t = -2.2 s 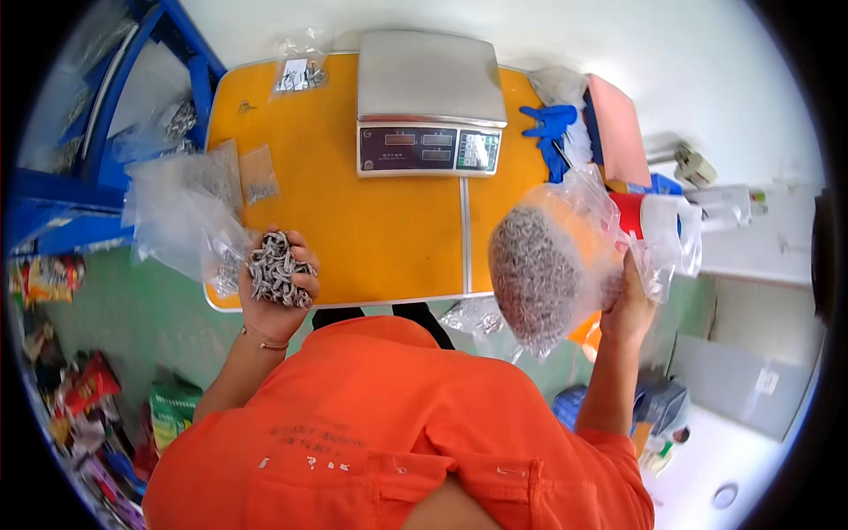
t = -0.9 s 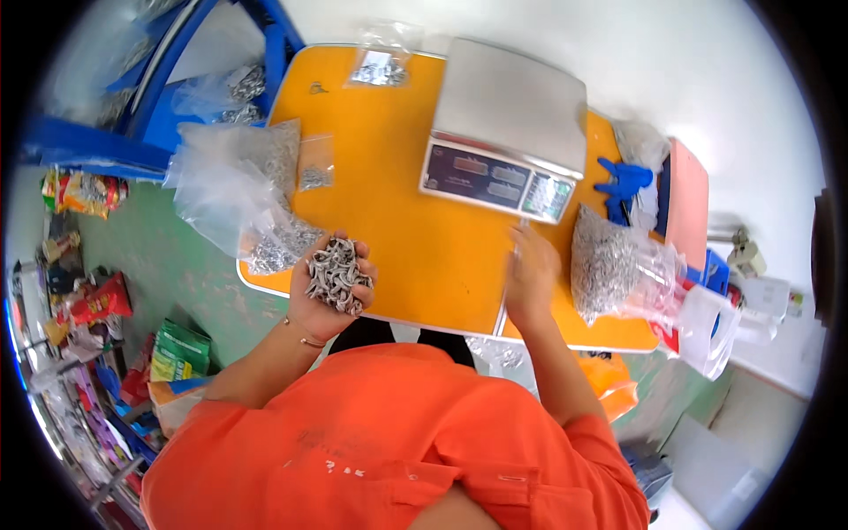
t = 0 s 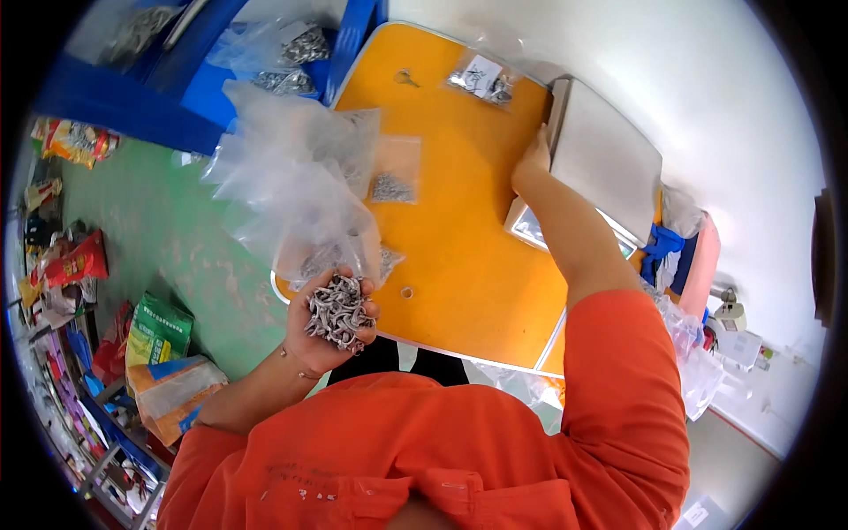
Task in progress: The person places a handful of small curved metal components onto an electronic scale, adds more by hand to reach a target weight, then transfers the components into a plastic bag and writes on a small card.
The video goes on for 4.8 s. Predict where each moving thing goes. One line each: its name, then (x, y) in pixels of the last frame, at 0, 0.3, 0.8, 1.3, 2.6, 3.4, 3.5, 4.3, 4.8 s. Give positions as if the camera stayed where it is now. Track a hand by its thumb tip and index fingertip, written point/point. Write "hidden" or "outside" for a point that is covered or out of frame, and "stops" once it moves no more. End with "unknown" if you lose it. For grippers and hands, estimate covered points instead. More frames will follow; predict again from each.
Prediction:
handful of curved metal components: (338, 313) (349, 310) (366, 303) (375, 302) (419, 289) (412, 295) (412, 295) (410, 292) (412, 281)
electronic scale: (594, 170) (593, 172) (592, 171) (588, 171) (581, 195) (570, 180) (570, 181) (573, 193) (573, 193)
left hand: (326, 268)/(342, 268) (338, 264)/(354, 265) (357, 260)/(375, 259) (365, 255)/(383, 255) (406, 251)/(422, 251) (407, 255)/(426, 259) (406, 255)/(425, 259) (408, 253)/(427, 257) (418, 243)/(436, 246)
right hand: (518, 171)/(516, 146) (529, 176)/(527, 155) (530, 193)/(532, 178) (529, 199)/(526, 186) (537, 133)/(536, 130) (539, 199)/(539, 192) (540, 199)/(539, 191) (530, 187)/(537, 183) (592, 321)/(589, 318)

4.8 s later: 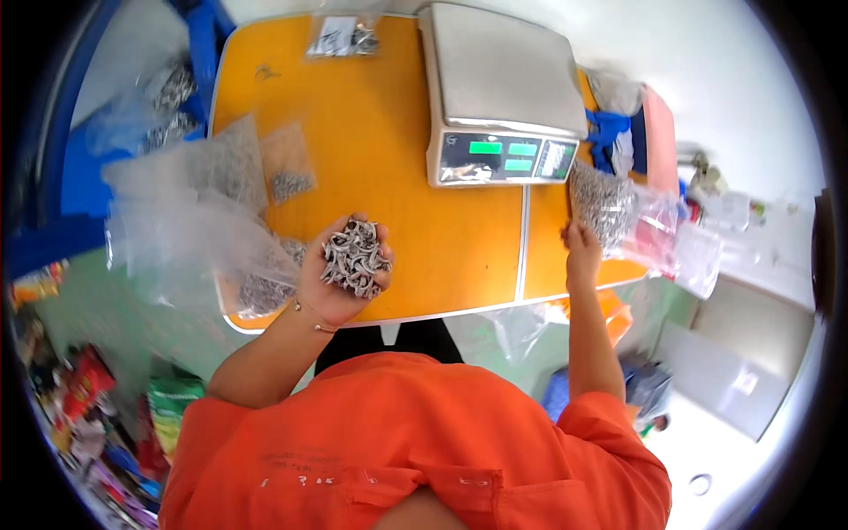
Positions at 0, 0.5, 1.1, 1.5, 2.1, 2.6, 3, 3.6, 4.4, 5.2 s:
handful of curved metal components: (354, 257) (372, 272) (407, 245) (393, 222) (339, 282) (384, 365) (377, 321) (373, 113) (427, 42) (489, 66)
electronic scale: (504, 95) (504, 95) (473, 100) (465, 98) stops
left hand: (344, 217)/(361, 212) (361, 221)/(386, 217) (391, 192)/(418, 187) (376, 171)/(401, 161) (296, 226)/(328, 208) (335, 343)/(357, 323) (335, 277)/(362, 249) (353, 62)/(373, 49) (412, 8)/(434, 4) (478, 56)/(485, 48)
right hand: (567, 223)/(563, 221) (567, 185)/(563, 174) (563, 181)/(542, 168) (512, 266)/(531, 252) (524, 315)/(529, 305) (519, 389)/(515, 390) (547, 361)/(545, 356) (527, 340)/(525, 330) (531, 314)/(529, 306) (534, 166)/(535, 150)

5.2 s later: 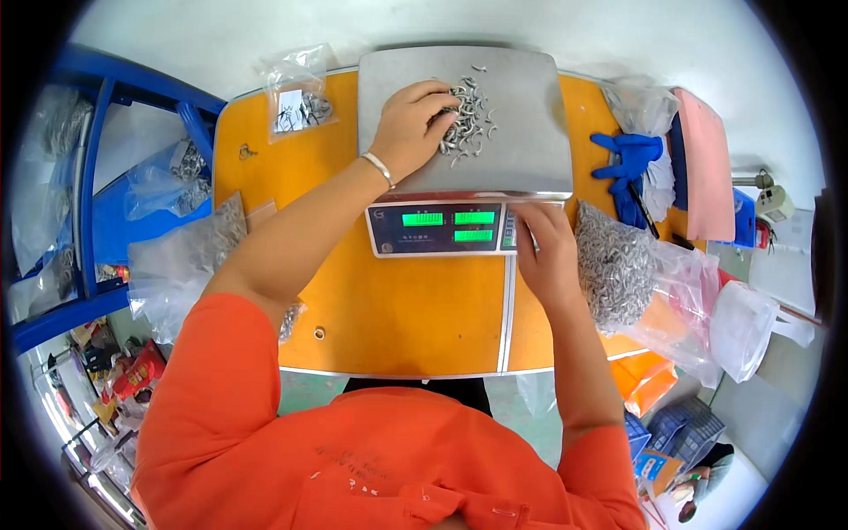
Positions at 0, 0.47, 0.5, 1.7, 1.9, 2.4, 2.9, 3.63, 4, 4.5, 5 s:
handful of curved metal components: (462, 119) (440, 118) stops
left hand: (454, 109)/(460, 99) (310, 177)/(303, 166) (311, 193)/(302, 181) (330, 227)/(311, 208) stops
right hand: (520, 220)/(516, 204) (495, 147)/(495, 135) (496, 148)/(496, 136) (566, 153)/(560, 142) (552, 154)/(551, 143) (537, 136)/(541, 129) (555, 129)/(552, 123) (551, 119)/(550, 114) (545, 124)/(536, 120) (534, 139)/(531, 133) (563, 130)/(564, 120)

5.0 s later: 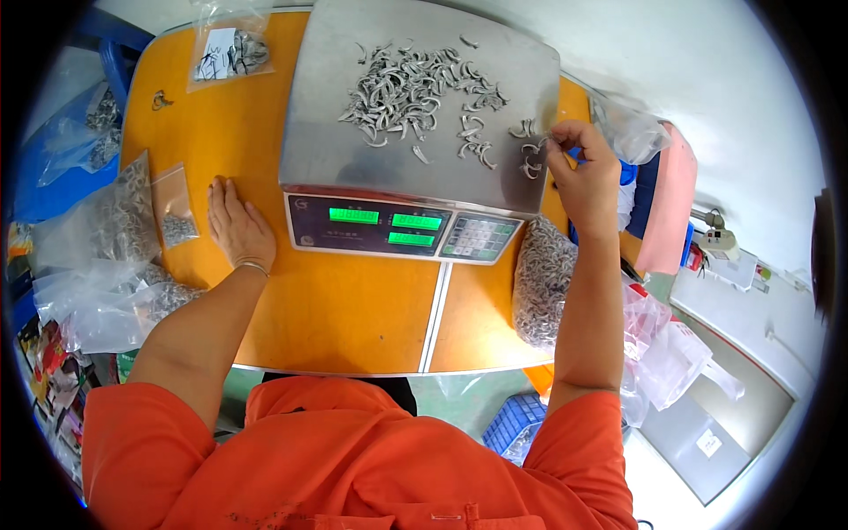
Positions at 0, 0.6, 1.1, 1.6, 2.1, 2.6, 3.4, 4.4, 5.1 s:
right hand: (549, 140)/(555, 129) (500, 159)/(506, 142) (498, 154)/(498, 145) (487, 158)/(490, 146) (480, 143)/(484, 132) (475, 129)/(479, 113) (505, 115)/(509, 106) (505, 95)/(505, 86) (514, 120)/(511, 113)

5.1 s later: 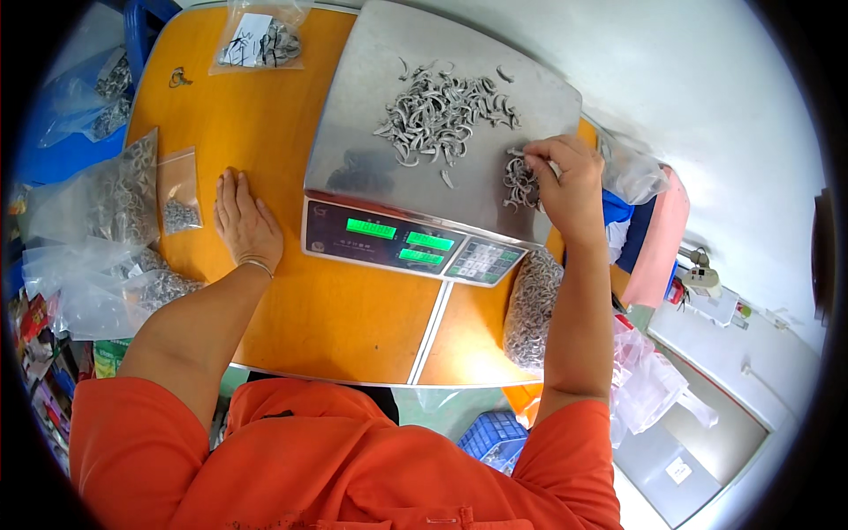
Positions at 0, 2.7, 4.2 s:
right hand: (534, 156)/(532, 148) (509, 127)/(505, 116) (496, 108)/(498, 104)

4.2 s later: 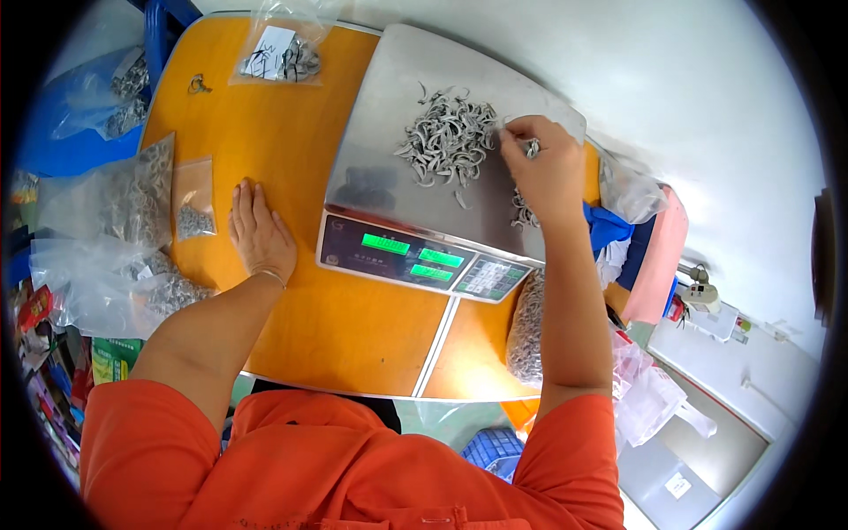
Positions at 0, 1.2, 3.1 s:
right hand: (506, 132)/(508, 128) (493, 159)/(491, 150) (503, 152)/(502, 139)

